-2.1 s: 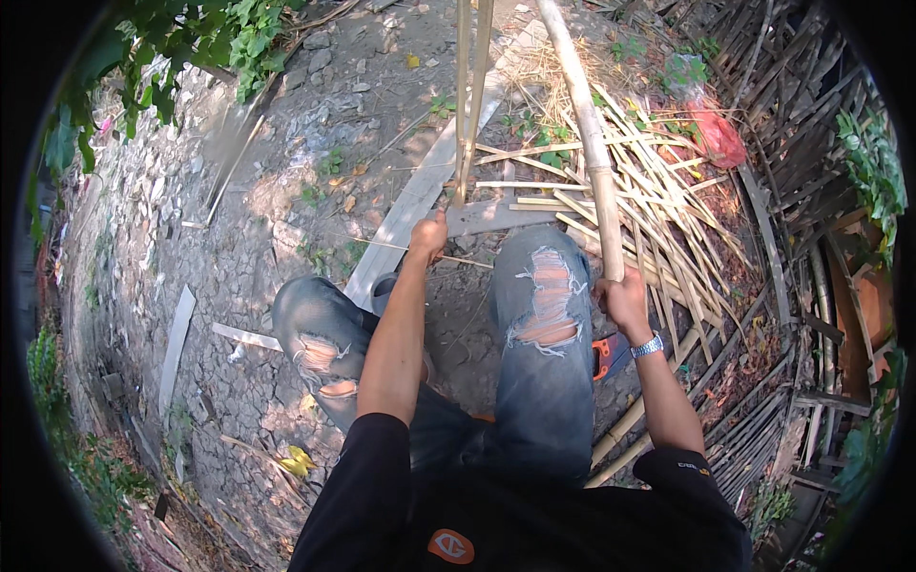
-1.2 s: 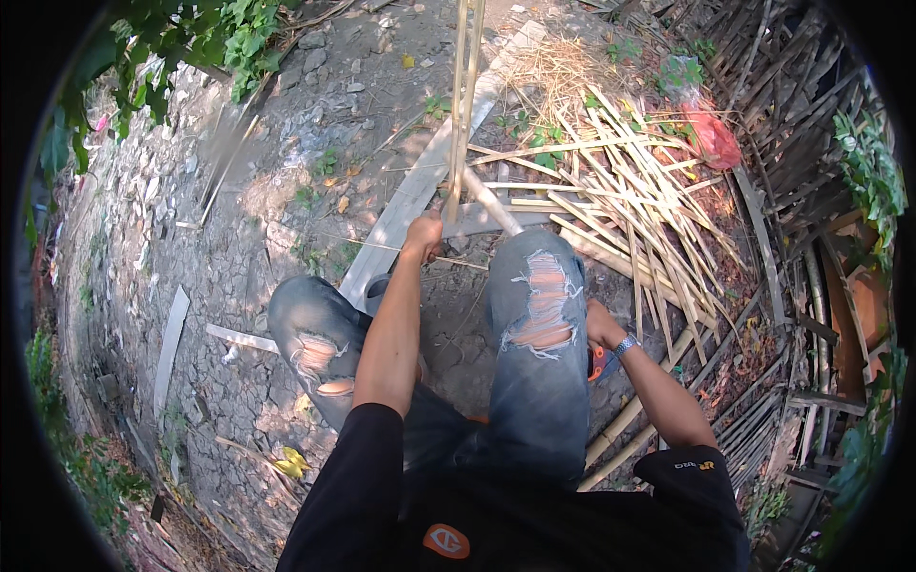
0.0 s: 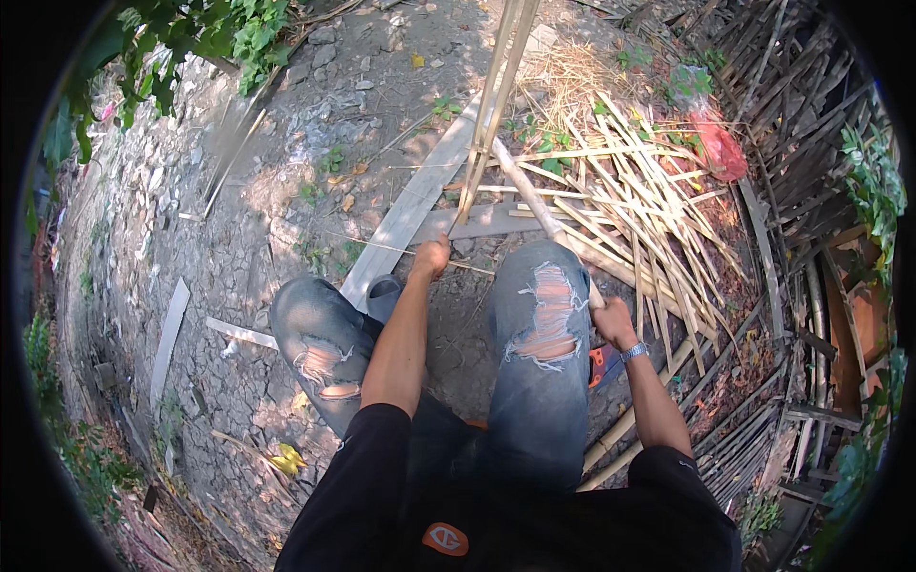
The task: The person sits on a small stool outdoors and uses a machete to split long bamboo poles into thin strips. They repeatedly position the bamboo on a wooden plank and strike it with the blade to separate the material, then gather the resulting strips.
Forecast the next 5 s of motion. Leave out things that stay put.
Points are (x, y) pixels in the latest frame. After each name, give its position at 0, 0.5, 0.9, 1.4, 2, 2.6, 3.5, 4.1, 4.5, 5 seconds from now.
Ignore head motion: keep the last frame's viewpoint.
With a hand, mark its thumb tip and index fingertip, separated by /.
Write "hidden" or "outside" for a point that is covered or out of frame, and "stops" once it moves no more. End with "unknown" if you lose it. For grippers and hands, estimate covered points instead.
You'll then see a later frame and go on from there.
machete: (452, 229) (459, 226) (462, 234) (467, 239) (444, 235) (420, 218) (390, 213) (403, 223) (412, 212) (393, 186)
round bamboo club: (550, 225) (682, 300) (698, 409) stops
narrow split bamboo slat: (494, 103) (513, 94) (562, 126) (570, 139) (659, 206) (656, 234) hidden hidden hidden hidden
wide half-round bamboo piece: (615, 267) (615, 267) (615, 267) (615, 267) (615, 267) (615, 267) (615, 267) (617, 274) (646, 255) (801, 168)
left hand: (446, 234)/(442, 258) (454, 238)/(444, 257) (466, 260)/(450, 262) (454, 267)/(449, 273) (452, 268)/(446, 279) (433, 250)/(426, 264) (409, 244)/(408, 265) (420, 254)/(417, 274) (430, 254)/(428, 271) (419, 233)/(419, 254)
right hand: (595, 313)/(597, 316) (613, 376)/(632, 375) (577, 175)/(632, 144) (551, 113)/(548, 117) (790, 241)/(776, 236) (656, 368)/(660, 367) (749, 533)/(783, 506) (588, 260)/(589, 252) (632, 246)/(635, 227) (859, 154)/(870, 131)

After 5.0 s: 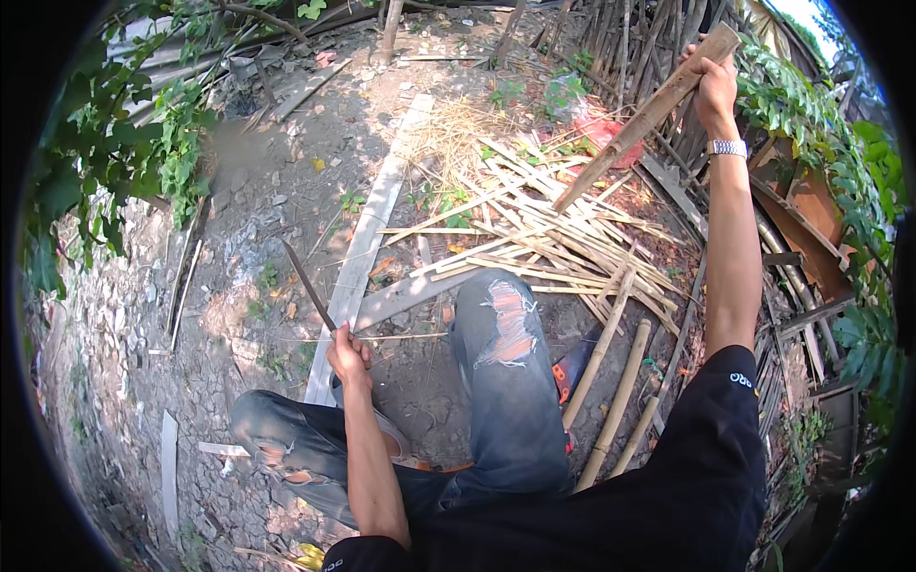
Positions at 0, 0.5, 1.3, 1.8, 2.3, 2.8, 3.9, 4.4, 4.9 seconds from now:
machete: (309, 289) (279, 306) (240, 339) (296, 253) (312, 231) (316, 230) (318, 197) (310, 203) (309, 203)
wide half-round bamboo piece: (651, 114) (446, 153) (321, 261) (333, 245) (337, 234) (341, 232) (356, 254) (340, 262) (320, 241)
left hand: (342, 321)/(349, 339) (331, 374)/(338, 380) (302, 437)/(314, 440) (330, 359)/(348, 377) (349, 323)/(361, 340) (353, 316)/(368, 333) (344, 300)/(357, 319) (341, 301)/(356, 321) (329, 313)/(343, 326)
right hand: (695, 64)/(698, 36) (459, 92)/(463, 66) (303, 237)/(287, 204) (316, 223)/(316, 201) (322, 221)/(323, 198) (326, 217)/(325, 195) unknown

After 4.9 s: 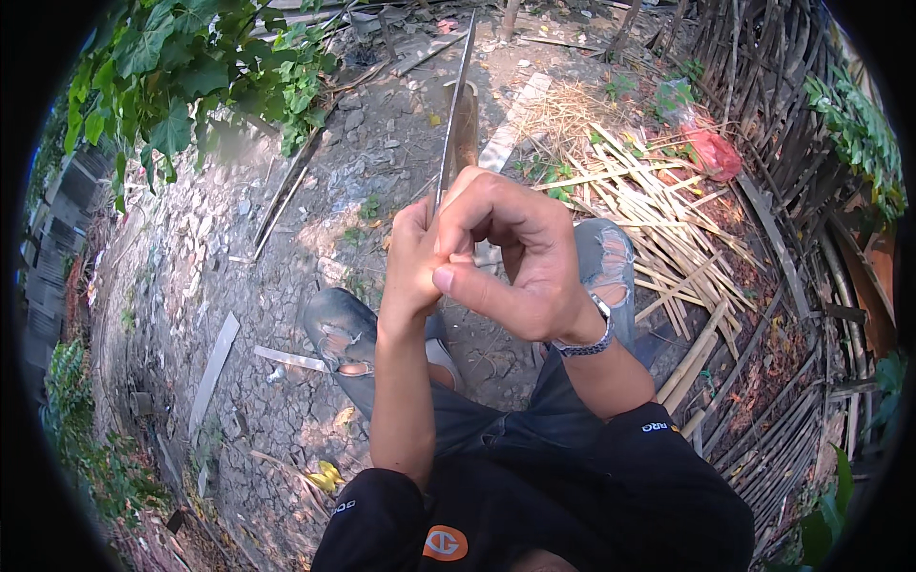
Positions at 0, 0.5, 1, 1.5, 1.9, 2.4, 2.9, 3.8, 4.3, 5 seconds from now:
machete: (455, 112) (456, 120) (451, 117) (435, 137) (441, 146) (424, 144) (446, 138) (466, 109) (450, 126) (448, 143)
round bamboo club: (693, 357) (693, 357) (693, 357) (693, 357) (693, 357) (693, 357) (673, 364) (824, 71) (613, 24) (579, 74)
wide half-round bamboo piece: (464, 136) (466, 146) (465, 156) (462, 166) (471, 164) (468, 168) (490, 165) (453, 142) (451, 136) (457, 135)
left hand: (453, 199)/(459, 217) (463, 196)/(468, 221) (457, 197)/(459, 224) (449, 188)/(451, 217) (408, 173)/(445, 221) (400, 163)/(429, 212) (414, 165)/(442, 215) (448, 168)/(464, 221) (431, 176)/(440, 225) (427, 169)/(431, 209)
right hand: (457, 272)/(454, 246) (469, 142)/(486, 117) (471, 134)/(482, 115) (639, 212)/(644, 205) (614, 383)/(629, 382) (609, 401)/(633, 407) (640, 424)/(649, 424) (781, 109)/(766, 123) (669, 126)/(679, 139) (649, 180)/(659, 190)

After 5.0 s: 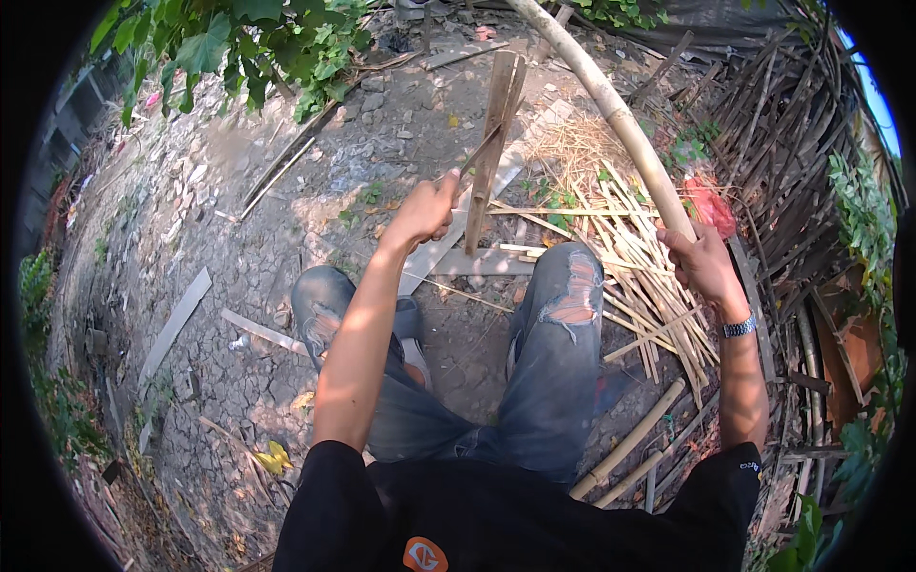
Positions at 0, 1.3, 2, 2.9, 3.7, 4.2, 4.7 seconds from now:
machete: (481, 149) (478, 166) (483, 193) (469, 212) (445, 223) (451, 239) (441, 257)
round bamboo club: (618, 114) (546, 200) (551, 218) (739, 194) (658, 159) (703, 196) (604, 157)
wide half-round bamboo piece: (492, 143) (493, 162) (516, 150) (516, 157) (478, 160) (497, 156) (474, 167)
left hand: (454, 170)/(448, 210) (459, 168)/(453, 195) (475, 191)/(467, 215) (462, 227)/(443, 242) (426, 251)/(414, 253) (436, 259)/(425, 262) (431, 275)/(420, 279)
right hand: (665, 228)/(671, 238) (616, 278)/(620, 277) (605, 348)/(605, 347) (688, 242)/(691, 243) (615, 281)/(615, 280) (639, 252)/(644, 253) (599, 282)/(601, 280)

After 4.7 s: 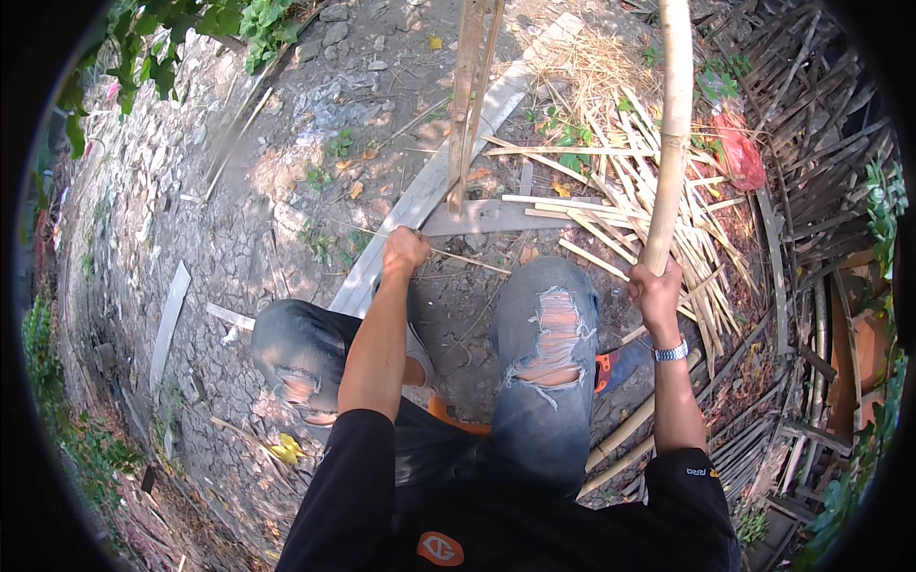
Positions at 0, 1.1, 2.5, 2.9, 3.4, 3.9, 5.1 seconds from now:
machete: (435, 214) (423, 245) (422, 230) (445, 92) (506, 41) (563, 6) (580, 32)
round bamboo club: (674, 136) (640, 319) (644, 311) stops
wide half-round bamboo piece: (469, 100) (563, 209) (574, 206) (552, 106) (534, 78) (537, 77) (639, 64)
left hand: (424, 239)/(411, 242) (410, 277)/(401, 274) (409, 270)/(397, 281) (427, 164)/(428, 182) (471, 161)/(459, 197) (547, 104)/(502, 165) (582, 117)/(534, 154)
right hand: (631, 272)/(633, 269) (599, 390)/(598, 390) (536, 220)/(536, 221) (524, 186)/(531, 182) (506, 186)/(511, 180) (506, 191)/(510, 182) (564, 318)/(593, 307)

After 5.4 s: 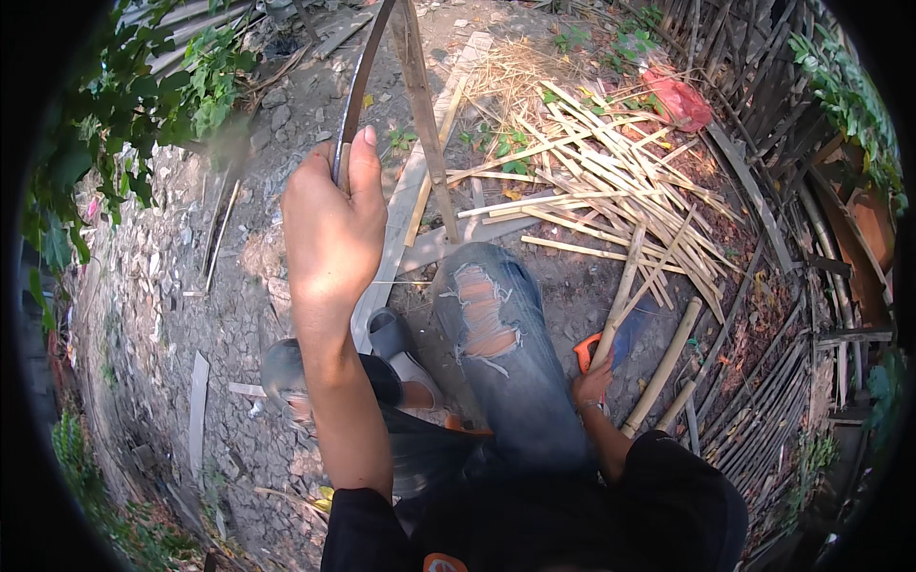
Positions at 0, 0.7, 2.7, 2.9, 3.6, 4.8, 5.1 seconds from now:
machete: (359, 83) (342, 63) (392, 150) (424, 173) (435, 210) (414, 239) (430, 244)
round bamboo club: (618, 300) (830, 94) (834, 136) (535, 223) (553, 193) (522, 233) (590, 226)
wide half-round bamboo piece: (425, 122) (407, 140) (408, 113) (451, 99) (468, 102) (350, 140) (431, 107)
left hand: (367, 136)/(356, 186) (327, 125)/(311, 178) (375, 184)/(360, 215) (414, 193)/(396, 211) (429, 223)/(417, 236) (405, 259)/(398, 274) (425, 260)/(416, 272)
right hand: (583, 371)/(606, 355) (807, 87)/(795, 73) (860, 141)/(844, 103) (557, 282)/(568, 260) (578, 264)/(582, 272) (569, 301)/(578, 302) (594, 322)/(609, 305)

